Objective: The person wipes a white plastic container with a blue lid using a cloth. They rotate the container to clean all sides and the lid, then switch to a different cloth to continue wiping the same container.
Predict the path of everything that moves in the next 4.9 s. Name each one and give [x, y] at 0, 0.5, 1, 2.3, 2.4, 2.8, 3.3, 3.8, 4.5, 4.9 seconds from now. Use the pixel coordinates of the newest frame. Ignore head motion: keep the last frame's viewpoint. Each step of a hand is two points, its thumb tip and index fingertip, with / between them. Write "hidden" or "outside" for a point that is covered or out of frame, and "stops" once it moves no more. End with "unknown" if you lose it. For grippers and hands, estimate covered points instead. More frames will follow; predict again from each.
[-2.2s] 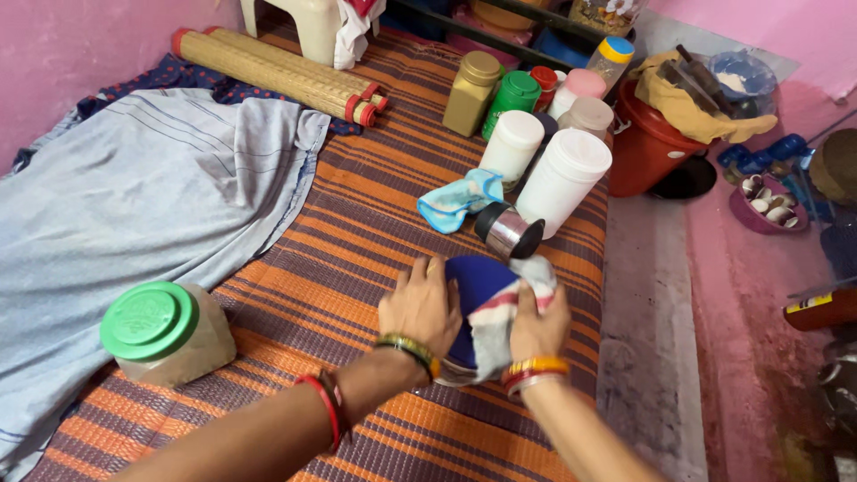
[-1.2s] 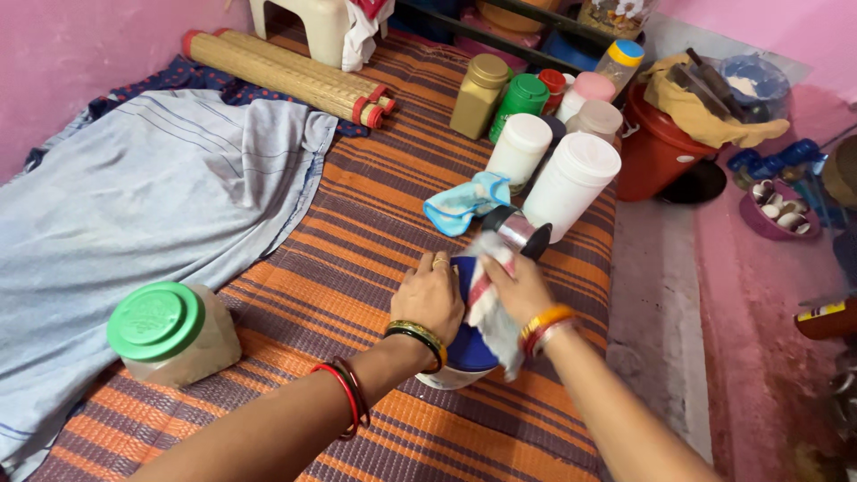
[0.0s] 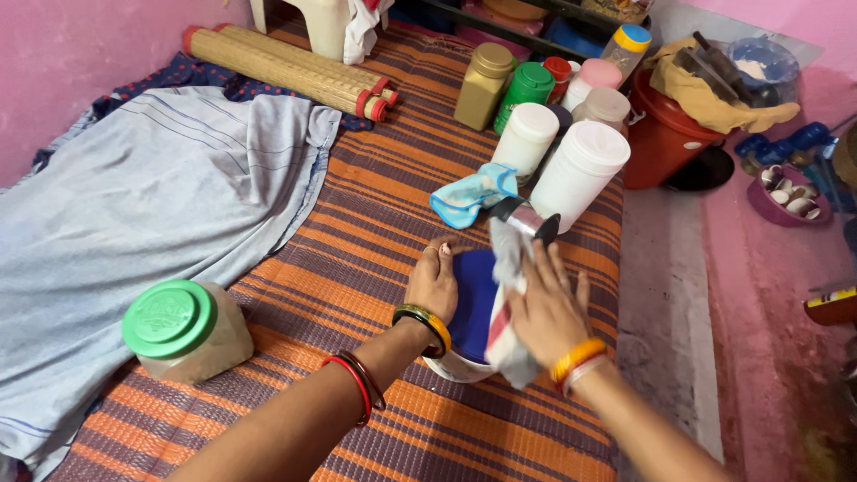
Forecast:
white plastic container with blue lid: [471, 315] [476, 318] [466, 319] [422, 305] [428, 309] [407, 317] [399, 314] [407, 316] [419, 313] [430, 295]
white cloth with red stripe: [509, 305] [492, 321] [490, 303] [441, 273] [458, 281] [424, 241] [426, 300] [451, 334] [478, 329] [445, 273]
left hand: [443, 243]/[454, 243] [444, 242]/[459, 240] [438, 237]/[458, 247] [447, 268]/[406, 232] [450, 269]/[406, 235] [448, 237]/[387, 236] [430, 250]/[395, 236] [405, 251]/[393, 240] [417, 250]/[372, 240] [436, 235]/[417, 213]
right hand: [512, 286]/[522, 246] [521, 329]/[495, 300] [498, 260]/[498, 241] [466, 263]/[453, 259] [483, 268]/[466, 264] [452, 263]/[439, 251] [443, 281]/[440, 259] [446, 271]/[443, 263] [473, 284]/[471, 279] [419, 347]/[425, 298]

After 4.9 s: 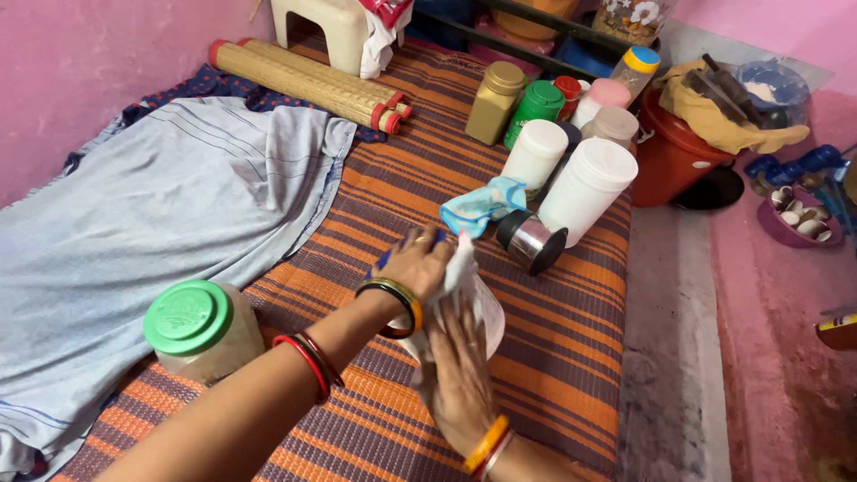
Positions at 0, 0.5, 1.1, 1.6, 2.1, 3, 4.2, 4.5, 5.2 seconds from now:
white plastic container with blue lid: [439, 305] [431, 319] [443, 322] [435, 318] [444, 335] [421, 326] [427, 326] [447, 312] [436, 328]
white cloth with red stripe: [455, 284] [452, 313] [482, 286] [457, 287] [500, 338] [444, 239] [473, 314] [488, 315] [477, 296]
left hand: [446, 246]/[428, 226] [432, 247]/[440, 235] [446, 256]/[451, 238] [437, 244]/[438, 241] [435, 364]/[460, 260] [422, 324]/[440, 270] [380, 341]/[429, 245] [419, 348]/[447, 253] [400, 341]/[450, 248]
right hand: [427, 355]/[435, 307] [456, 263]/[455, 250] [482, 255]/[466, 256] [450, 317]/[452, 280] [488, 295]/[474, 297] [437, 282]/[439, 245] [471, 285]/[446, 301] [499, 288]/[487, 291] [476, 249]/[457, 262]

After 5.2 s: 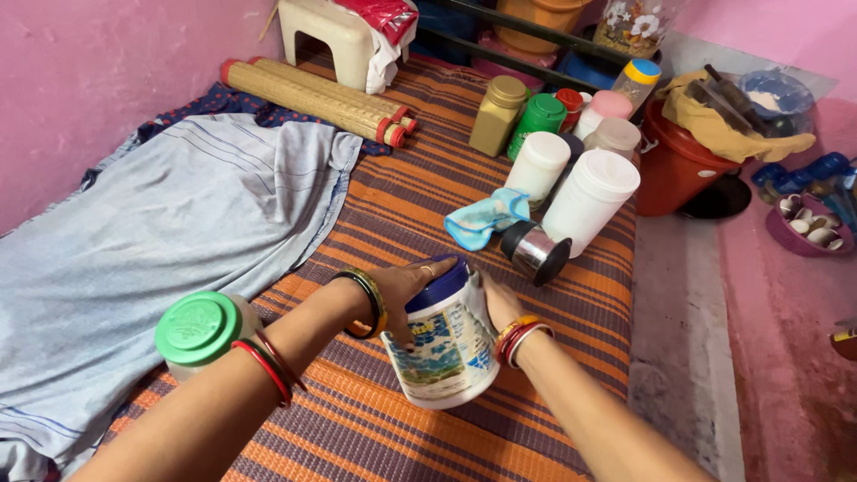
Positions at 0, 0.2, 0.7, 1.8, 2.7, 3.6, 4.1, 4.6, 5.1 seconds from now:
white plastic container with blue lid: [439, 335] [426, 337] [431, 334] [444, 314] [414, 334] [427, 322] [430, 335] [407, 321] [416, 328]
white cloth with red stripe: [479, 303] [457, 261] [468, 324] [500, 290] [447, 265] [478, 291] [469, 276] [442, 304] [454, 287]
left hand: [403, 347]/[453, 255] [409, 341]/[443, 269] [395, 345]/[435, 254] [437, 343]/[448, 253] [410, 335]/[422, 285] [444, 321]/[411, 232] [401, 350]/[437, 258] [399, 318]/[405, 248] [405, 323]/[418, 243]
right hand: [478, 256]/[459, 269] [447, 287]/[450, 251] [472, 289]/[468, 280] [492, 305]/[491, 287] [413, 332]/[427, 279] [472, 311]/[478, 288] [457, 276]/[445, 293] [439, 356]/[440, 321] [440, 335]/[454, 289]

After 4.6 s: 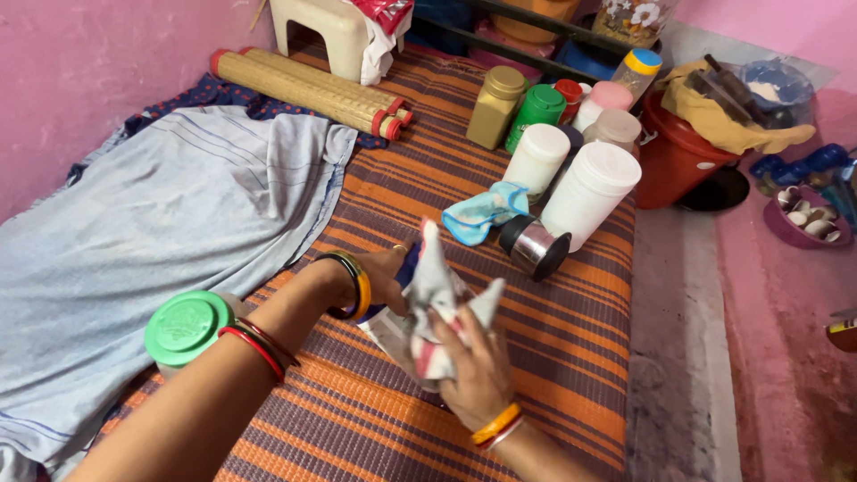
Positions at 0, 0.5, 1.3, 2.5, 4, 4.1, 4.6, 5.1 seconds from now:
white plastic container with blue lid: [407, 319] [416, 325] [419, 310] [412, 331] [432, 326] stops
white cloth with red stripe: [442, 301] [454, 283] [473, 286] [463, 310] [491, 287] [507, 303] [509, 309] [508, 291]
left hand: [399, 315]/[404, 243] [405, 320]/[417, 238] [409, 300]/[405, 236] [430, 269]/[411, 253] [414, 269]/[390, 271] [414, 269]/[391, 271] [413, 273]/[393, 280] [413, 269]/[391, 272]
right hand: [440, 353]/[441, 319] [440, 332]/[454, 285] [460, 332]/[471, 293] [442, 362]/[453, 313] [471, 298]/[471, 311] [472, 295]/[474, 301] [470, 296]/[476, 304] [463, 300]/[466, 300]

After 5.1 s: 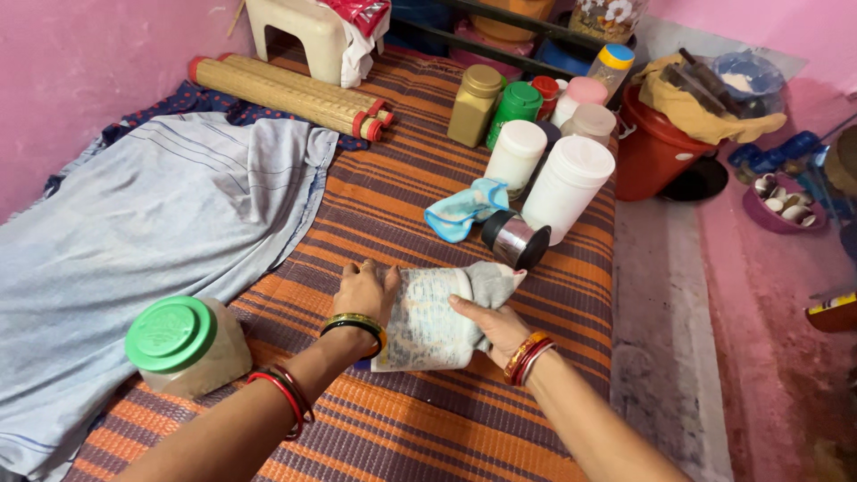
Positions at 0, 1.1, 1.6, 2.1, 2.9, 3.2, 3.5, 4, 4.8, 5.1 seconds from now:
white plastic container with blue lid: [422, 319] [421, 317] [409, 319] [436, 317] [461, 342] [473, 347] [447, 343] [451, 333] stops
white cloth with red stripe: [491, 285] [479, 285] [427, 272] [494, 276] [505, 277] [520, 297] [449, 347] [422, 350] [437, 370] [416, 349]
left hand: [397, 268]/[376, 271] [387, 266]/[373, 273] [379, 265]/[367, 263] [411, 260]/[390, 262] [476, 259]/[443, 244] [476, 268]/[478, 249] [442, 270]/[450, 279] [422, 260]/[438, 276] [397, 256]/[446, 270] [376, 256]/[444, 273]
right hand: [447, 296]/[451, 296] [460, 303]/[482, 292] [426, 291]/[435, 269] [491, 275]/[493, 273] [506, 303]/[509, 280] [528, 279]/[519, 272] [445, 360]/[437, 335] [448, 389]/[429, 362] [453, 402]/[443, 377] [408, 372]/[409, 365]

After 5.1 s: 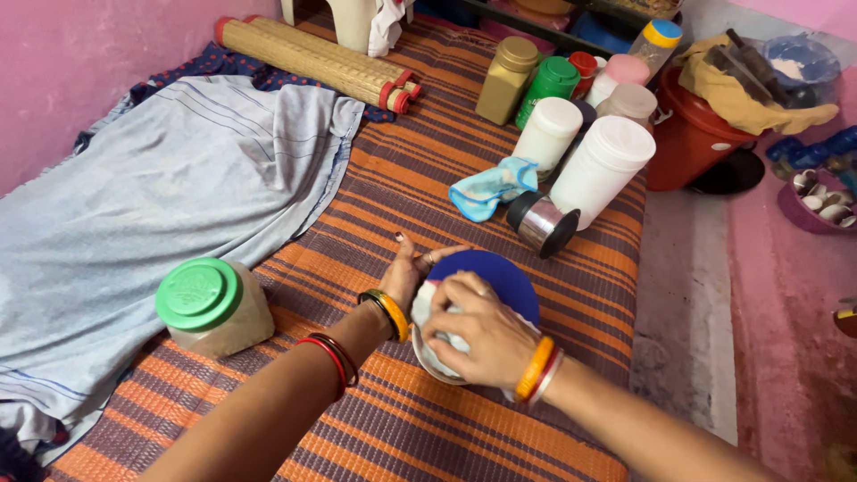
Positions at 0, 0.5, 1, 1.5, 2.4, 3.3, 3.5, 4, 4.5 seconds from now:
white plastic container with blue lid: [477, 311] [467, 326] [472, 320] [486, 322] [488, 318] [502, 316] [489, 322] [463, 317] [461, 318]
white cloth with red stripe: [442, 324] [493, 340] [465, 333] [494, 342] [532, 316] [495, 289] [523, 327] [472, 311] [519, 299]
left hand: [402, 230]/[470, 251] [400, 228]/[447, 257] [403, 231]/[458, 258] [402, 230]/[442, 257] [456, 226]/[487, 249] [475, 254]/[484, 260] [475, 254]/[476, 255] [459, 268]/[442, 242] [470, 269]/[437, 233]
right hand: [433, 346]/[434, 340] [426, 276]/[440, 274] [443, 344]/[429, 306] [441, 261]/[441, 259] [492, 246]/[499, 243] [465, 325]/[474, 277] [510, 276]/[514, 252] [489, 261]/[487, 250] [480, 246]/[469, 247]

